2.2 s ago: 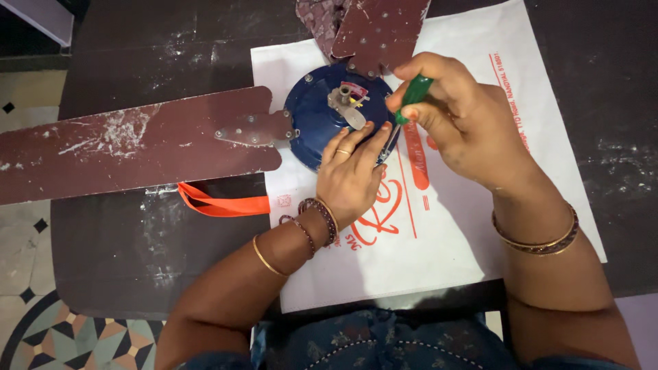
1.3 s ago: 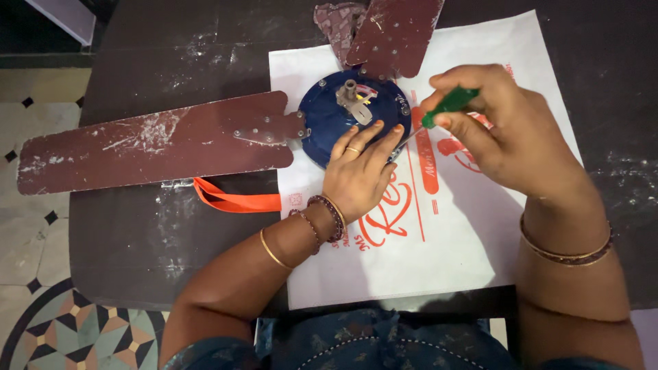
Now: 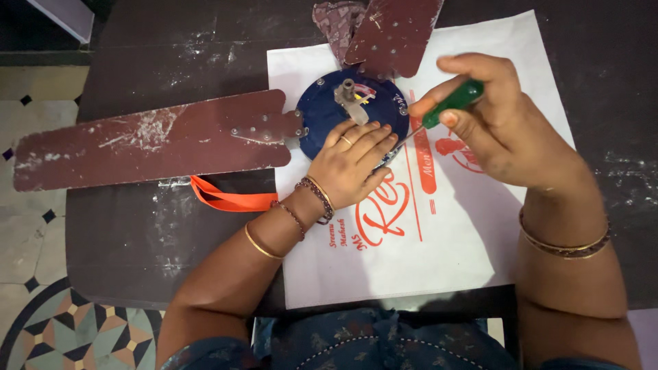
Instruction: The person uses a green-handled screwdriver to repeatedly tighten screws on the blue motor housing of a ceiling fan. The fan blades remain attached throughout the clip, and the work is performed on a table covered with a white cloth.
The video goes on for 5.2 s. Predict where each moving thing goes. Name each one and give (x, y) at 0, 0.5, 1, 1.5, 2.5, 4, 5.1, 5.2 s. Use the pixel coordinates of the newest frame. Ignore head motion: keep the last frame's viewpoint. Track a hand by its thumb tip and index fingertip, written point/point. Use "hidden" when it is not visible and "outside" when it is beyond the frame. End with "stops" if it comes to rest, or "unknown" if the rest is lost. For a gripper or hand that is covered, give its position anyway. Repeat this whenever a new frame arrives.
green-handled screwdriver: (434, 117) (436, 117) (434, 118) (422, 117) (421, 118) (413, 113) (407, 110) (407, 107)
right hand: (445, 117)/(445, 65) (448, 117)/(447, 88) (444, 117)/(440, 89) (425, 115)/(430, 91) (426, 122)/(417, 86) (399, 132)/(412, 78) (402, 117)/(399, 82) (406, 117)/(403, 81)

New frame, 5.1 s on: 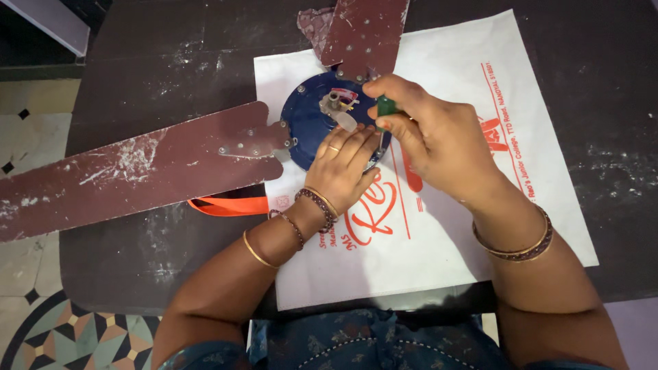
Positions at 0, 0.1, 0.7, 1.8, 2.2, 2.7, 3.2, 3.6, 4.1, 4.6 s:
green-handled screwdriver: (385, 113) (386, 110) (400, 108) (388, 122) (384, 131) (371, 137) (383, 128) (394, 123) (379, 127) (380, 136)
left hand: (376, 172)/(377, 133) (376, 172)/(378, 132) (371, 169)/(372, 134) (351, 176)/(354, 142) (357, 177)/(361, 151) (359, 179)/(364, 156) (360, 192)/(373, 165) (348, 161)/(350, 152) (378, 162)/(354, 153) (375, 155)/(371, 148)
right hand: (381, 120)/(375, 86) (386, 119)/(381, 84) (387, 112)/(410, 73) (388, 115)/(402, 75) (356, 142)/(391, 105) (366, 148)/(364, 113) (374, 135)/(371, 101) (368, 132)/(380, 90) (366, 142)/(369, 109) (383, 128)/(375, 103)

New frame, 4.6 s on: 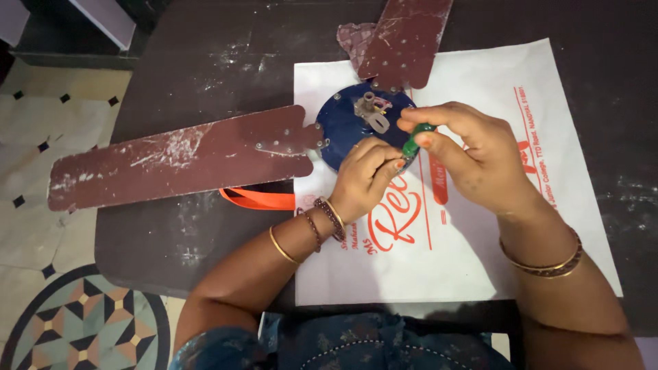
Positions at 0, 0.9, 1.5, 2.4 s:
right hand: (417, 138)/(411, 114) (396, 155)/(402, 129) (398, 153)/(412, 123) (407, 147)/(417, 111)

